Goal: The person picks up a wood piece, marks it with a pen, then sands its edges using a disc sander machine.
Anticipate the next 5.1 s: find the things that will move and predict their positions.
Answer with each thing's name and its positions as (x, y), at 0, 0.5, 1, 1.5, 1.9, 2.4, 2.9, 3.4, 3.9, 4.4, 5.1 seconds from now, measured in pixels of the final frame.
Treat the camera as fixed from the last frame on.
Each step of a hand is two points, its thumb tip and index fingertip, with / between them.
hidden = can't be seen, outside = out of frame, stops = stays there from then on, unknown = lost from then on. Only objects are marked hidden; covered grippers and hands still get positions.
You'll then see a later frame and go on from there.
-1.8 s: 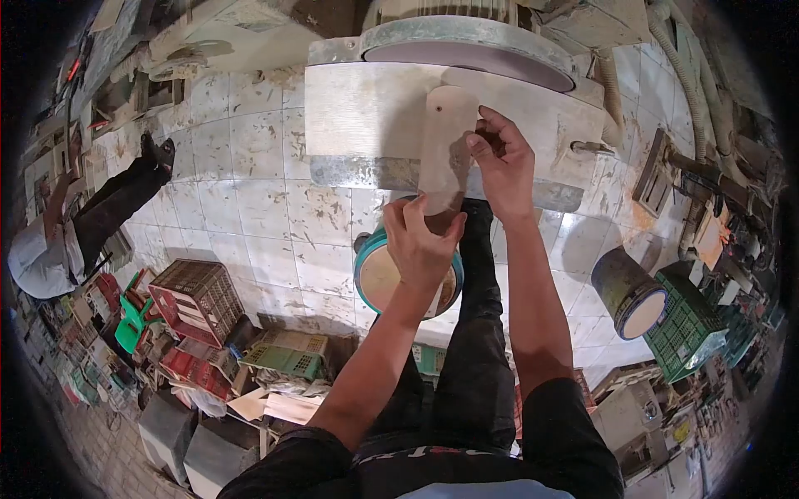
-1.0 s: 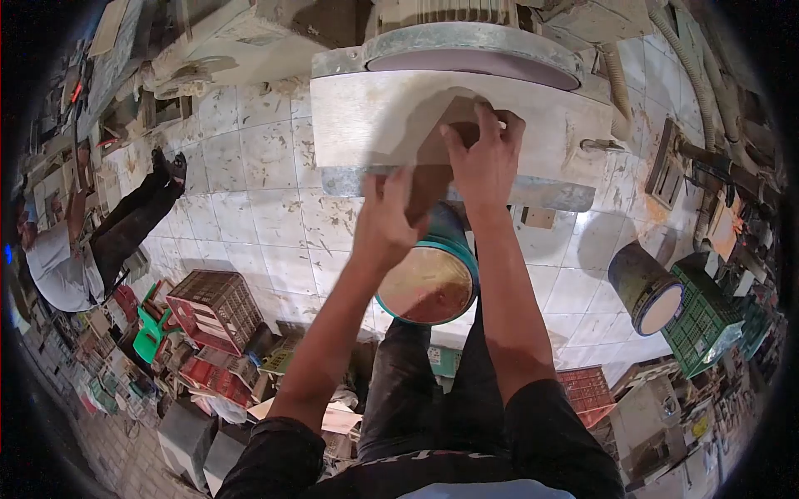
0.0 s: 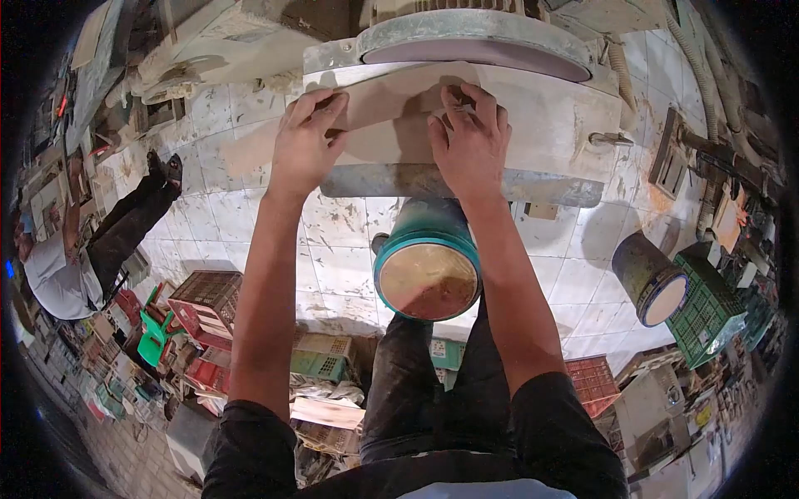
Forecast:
long wooden slat with rounded end: (343, 110) (382, 153) (448, 187) (458, 231) (391, 171) (352, 138) (404, 171) (435, 229) (417, 244) (422, 228) (351, 143)
left hand: (340, 137)/(346, 97) (396, 185)/(385, 144) (464, 211)/(433, 173) (443, 236)/(447, 213) (401, 201)/(383, 155) (359, 168)/(352, 124) (418, 201)/(390, 167) (454, 259)/(407, 236) (440, 271)/(386, 251) (428, 247)/(419, 236) (374, 170)/(372, 121)
right hand: (436, 121)/(446, 93) (450, 118)/(456, 97) (458, 124)/(463, 99) (470, 156)/(495, 126) (458, 142)/(472, 109) (438, 128)/(450, 96) (452, 119)/(458, 93) (460, 150)/(478, 103) (440, 167)/(455, 115) (432, 243)/(448, 193) (457, 148)/(466, 113)

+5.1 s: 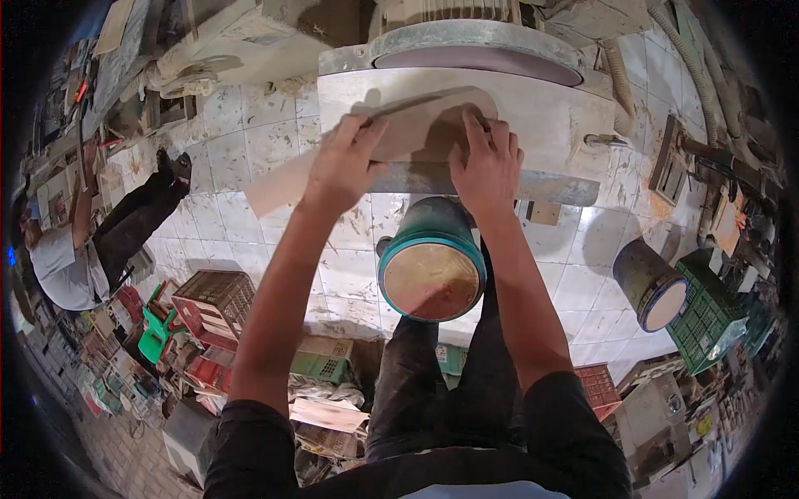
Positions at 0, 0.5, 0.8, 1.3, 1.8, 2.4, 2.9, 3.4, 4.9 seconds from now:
long wooden slat with rounded end: (362, 141) (355, 118) (370, 141) (414, 167) (449, 236) hidden hidden hidden hidden
left hand: (382, 167)/(382, 121) (361, 141)/(363, 103) (380, 166)/(372, 125) (430, 190)/(410, 153) (444, 244)/(443, 214) outside unknown
right hand: (460, 148)/(468, 115) (446, 128)/(450, 100) (452, 126)/(452, 100) (466, 124)/(459, 100) (471, 170)/(492, 125) unknown

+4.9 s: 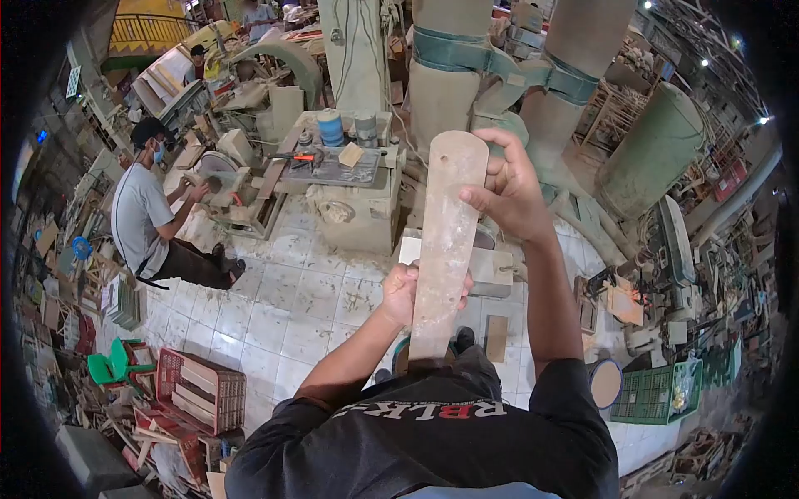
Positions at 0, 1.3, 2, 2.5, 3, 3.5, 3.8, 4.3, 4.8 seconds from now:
long wooden slat with rounded end: (444, 253) (431, 264) (421, 259) (415, 278) (414, 258) (413, 250) (415, 257) (428, 270) (441, 284)
left hand: (407, 271)/(463, 261) (399, 272)/(439, 278) (415, 287)/(409, 246) (419, 288)/(418, 264) (414, 269)/(420, 254) (411, 260)/(417, 247) (412, 267)/(418, 252) (427, 285)/(427, 266) (445, 293)/(437, 272)
right hand: (457, 194)/(469, 136) (460, 224)/(477, 185) (470, 228)/(477, 199) (462, 267)/(466, 253) (451, 268)/(450, 260) (448, 263)/(447, 256) (448, 264)/(447, 256) (448, 261)/(451, 256) (440, 263)/(453, 254)

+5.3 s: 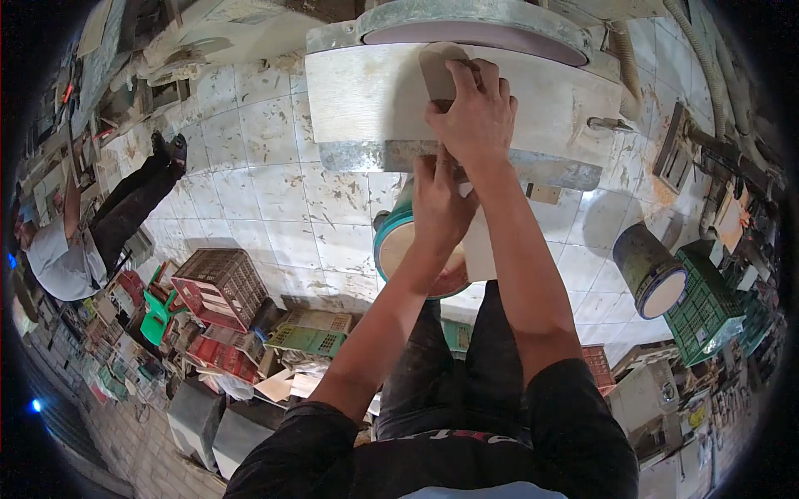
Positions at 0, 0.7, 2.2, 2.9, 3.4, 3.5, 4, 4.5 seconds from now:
long wooden slat with rounded end: (463, 162) (510, 154) hidden hidden (219, 435) (238, 424) (290, 414) (291, 482)
left hand: (475, 180)/(452, 141) (502, 198)/(496, 173) unknown
right hand: (440, 104)/(454, 65) (465, 124)/(445, 83) unknown

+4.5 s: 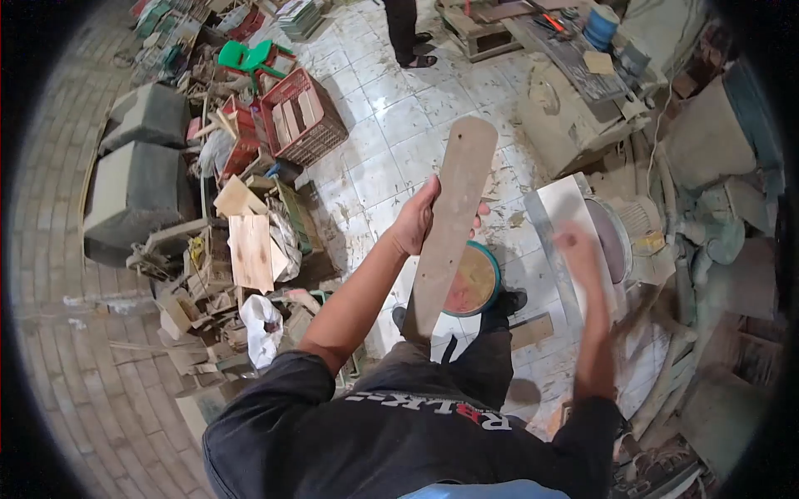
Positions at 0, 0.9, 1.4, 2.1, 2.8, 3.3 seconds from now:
long wooden slat with rounded end: (451, 226) (166, 315) (159, 329) (212, 281) (256, 122) (248, 97)
left hand: (426, 171)/(475, 185) (135, 320)/(134, 301) (130, 338)/(127, 318) (164, 266)/(165, 251) (252, 132)/(261, 132) (245, 96)/(249, 95)
right hand: (556, 241)/(558, 228) (226, 341)/(219, 330) (220, 349)/(214, 341) (255, 295)/(256, 280) (263, 126)/(268, 125) (256, 97)/(261, 102)

